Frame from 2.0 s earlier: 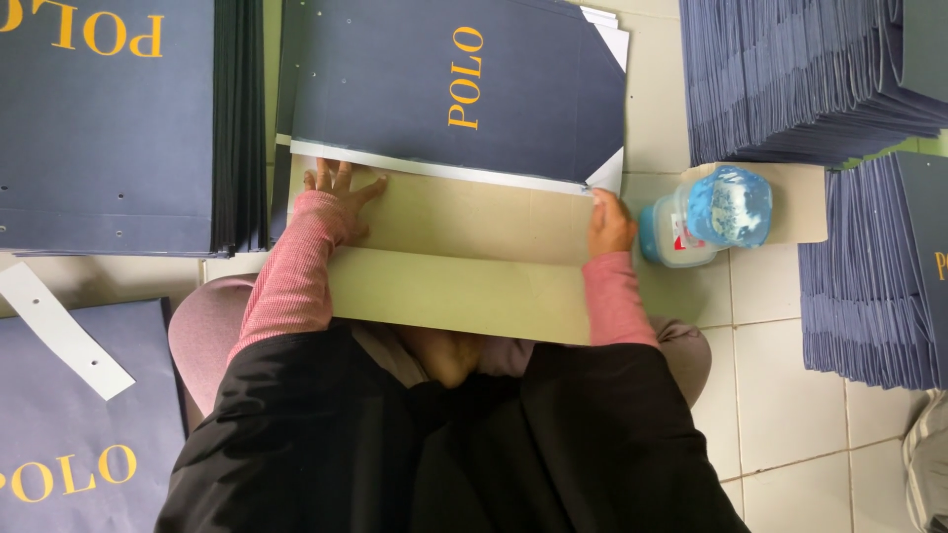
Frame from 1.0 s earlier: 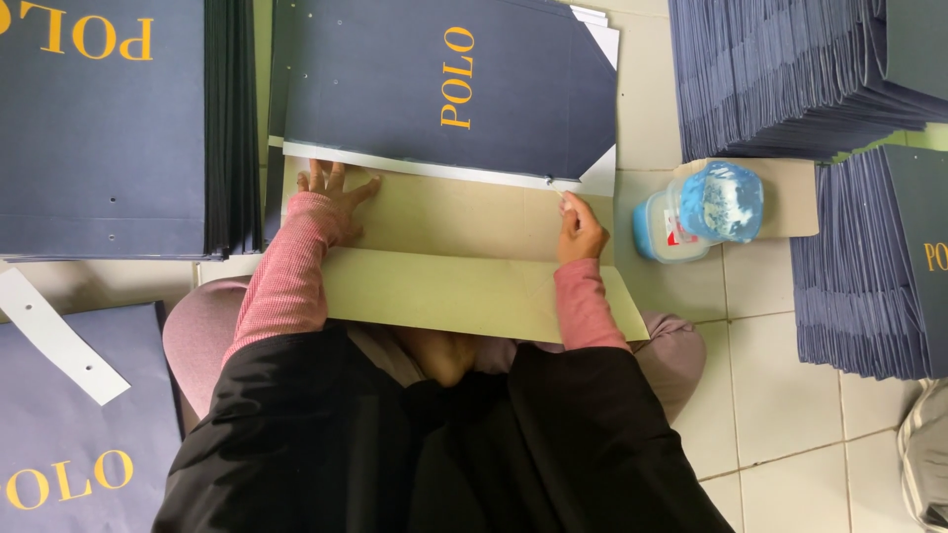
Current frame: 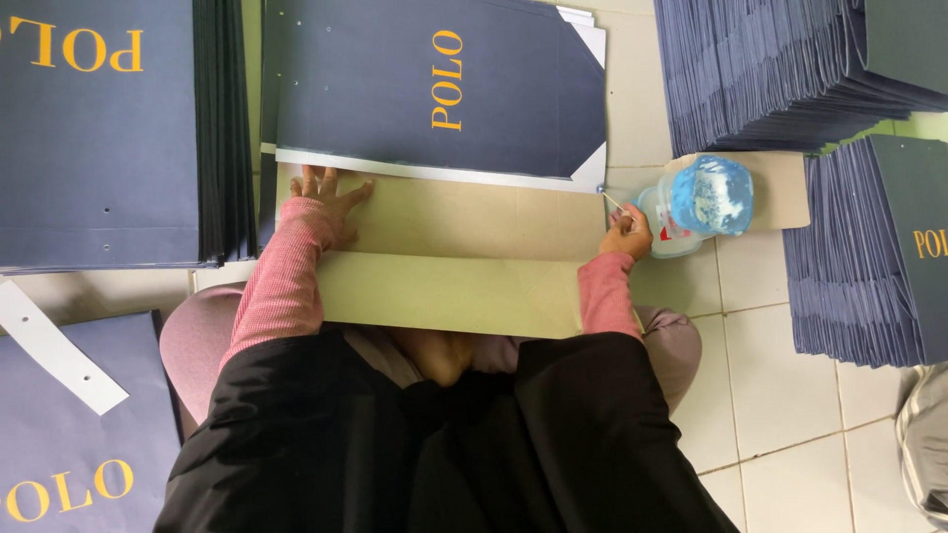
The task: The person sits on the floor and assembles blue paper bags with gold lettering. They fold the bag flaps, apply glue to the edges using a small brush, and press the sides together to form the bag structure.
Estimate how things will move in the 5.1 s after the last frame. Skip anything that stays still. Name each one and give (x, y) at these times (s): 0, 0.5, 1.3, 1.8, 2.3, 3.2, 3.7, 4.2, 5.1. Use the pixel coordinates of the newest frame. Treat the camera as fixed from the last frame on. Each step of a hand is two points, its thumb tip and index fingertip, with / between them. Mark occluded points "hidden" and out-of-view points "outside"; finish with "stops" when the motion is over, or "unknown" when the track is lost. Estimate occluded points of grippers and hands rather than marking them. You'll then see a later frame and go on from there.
small glue brush: (613, 203) (700, 192) (748, 213) (656, 188) (598, 184) (624, 190) (603, 182) (583, 175) (591, 177)
right hand: (627, 215)/(625, 204) (714, 203)/(706, 195) (761, 211)/(761, 202) (678, 187)/(670, 183) (613, 182)/(601, 180) (637, 187)/(629, 188) (623, 182)/(612, 180) (598, 173)/(585, 171) (605, 177)/(595, 172)

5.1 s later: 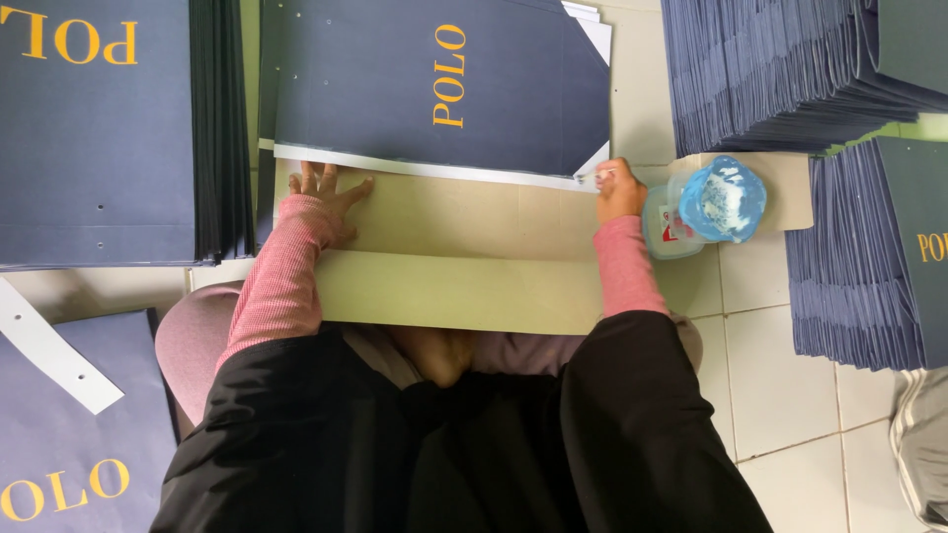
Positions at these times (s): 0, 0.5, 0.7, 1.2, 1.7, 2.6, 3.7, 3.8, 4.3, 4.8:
blue POLO paper bag: (444, 154) (443, 153) (444, 153) (442, 153) (442, 153) (436, 130) (437, 123) (438, 125) (449, 127) (451, 128)
small glue brush: (595, 175) (587, 180) (602, 177) (537, 167) (759, 198) hidden hidden hidden hidden hidden
left hand: (353, 229)/(365, 185) (353, 229)/(365, 185) (353, 231)/(365, 185) (351, 228)/(364, 183) (350, 224)/(361, 175) (252, 116)/(260, 109) (257, 121)/(280, 128) (260, 121)/(282, 128) (291, 142)/(289, 133) (306, 156)/(293, 135)
right hand: (610, 174)/(599, 170) (610, 177)/(599, 178) (621, 179)/(610, 174) (559, 161)/(548, 160) (779, 208)/(781, 186) (470, 198)/(466, 189) (440, 173)/(439, 170) stops

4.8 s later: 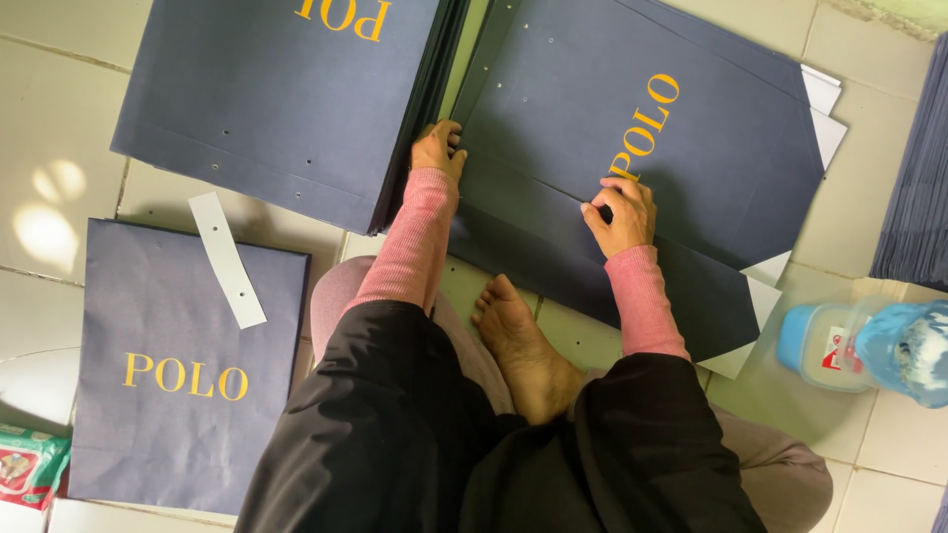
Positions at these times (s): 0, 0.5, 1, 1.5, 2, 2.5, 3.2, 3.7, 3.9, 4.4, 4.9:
left hand: (463, 154)/(460, 131) (462, 156)/(461, 131) (463, 158)/(461, 128) (475, 181)/(477, 158) (498, 201)/(487, 162) (500, 200)/(482, 156) (500, 198)/(482, 157) (557, 234)/(543, 186) (567, 240)/(553, 193) (560, 239)/(549, 193) (560, 239)/(562, 196)
right hand: (585, 208)/(598, 210) (585, 208)/(597, 209) (586, 209)/(599, 210) (584, 209)/(597, 211) (581, 207)/(596, 210) (580, 206)/(595, 209) (583, 203)/(593, 207) (578, 206)/(586, 210) (581, 210)/(591, 211) (675, 254)/(686, 252) (663, 250)/(675, 251)

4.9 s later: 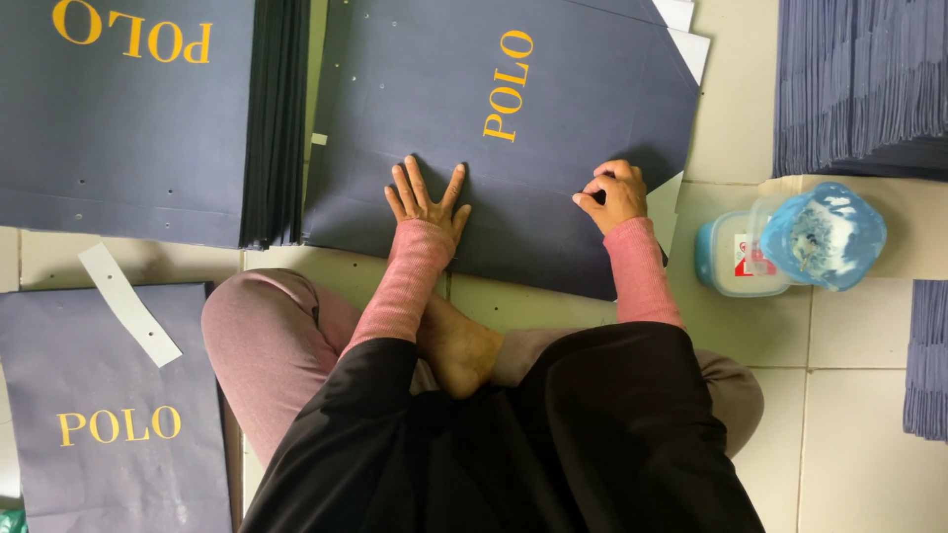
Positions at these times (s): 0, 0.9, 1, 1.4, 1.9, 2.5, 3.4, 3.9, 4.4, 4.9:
left hand: (468, 209)/(460, 168) (521, 217)/(497, 175) (552, 228)/(533, 184) (566, 236)/(548, 192) (565, 234)/(545, 192) (613, 249)/(613, 210) (429, 186)/(404, 151) (602, 226)/(603, 184) stops
right hand: (579, 198)/(590, 197) (580, 196)/(591, 195) (579, 199)/(591, 197) (615, 205)/(621, 202) (627, 210)/(636, 209) (625, 210)/(633, 209) (647, 203)/(678, 187) (646, 207)/(664, 186) (653, 206)/(664, 195) (656, 205)/(667, 196)

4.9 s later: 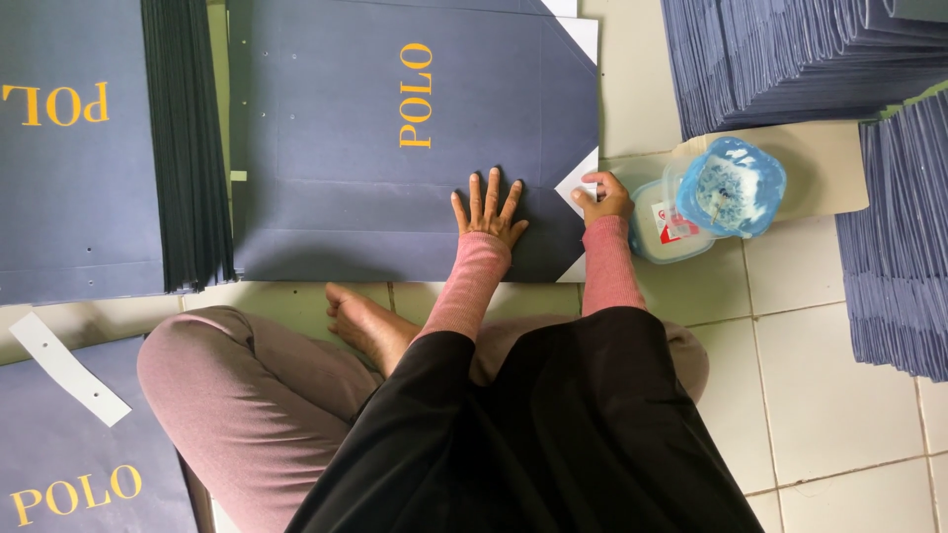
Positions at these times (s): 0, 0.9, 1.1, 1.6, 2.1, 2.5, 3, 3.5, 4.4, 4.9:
blue POLO paper bag: (416, 135) (413, 132) (408, 120) (404, 121) (404, 128) (405, 133) (407, 129) (408, 133) (414, 127) (409, 117)
left hand: (526, 224)/(519, 184) (403, 202)/(381, 165) (387, 187)/(360, 154) (314, 195)/(291, 166) (313, 197)/(294, 167) (318, 199)/(299, 170) (317, 198)/(297, 169) (324, 200)/(307, 170) (341, 215)/(314, 177) (331, 245)/(322, 214)
right hand: (575, 193)/(583, 183) (508, 209)/(532, 175) (506, 194)/(529, 159) (502, 188)/(526, 153) (374, 199)/(386, 158) (355, 204)/(351, 169) (547, 185)/(563, 155) (335, 214)/(326, 179) (475, 258)/(469, 229) (491, 201)/(492, 198)

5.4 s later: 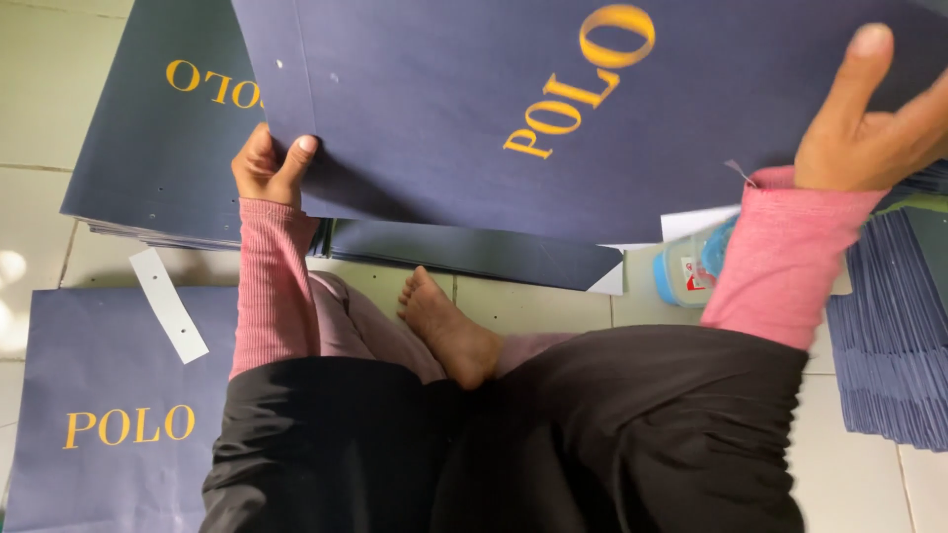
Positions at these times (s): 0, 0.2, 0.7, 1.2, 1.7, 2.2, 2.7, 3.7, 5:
blue POLO paper bag: (578, 89) (552, 99) (492, 152) (489, 158) (493, 159) (503, 159) (512, 151) (511, 143) (502, 161)
left hand: (311, 137)/(302, 147) (325, 144)/(308, 158) (360, 188)/(334, 155) (359, 173)/(349, 160) (361, 166)/(353, 166) (346, 150)/(347, 153) (343, 124)/(342, 121) (402, 78)/(399, 76) (457, 153)/(443, 135)

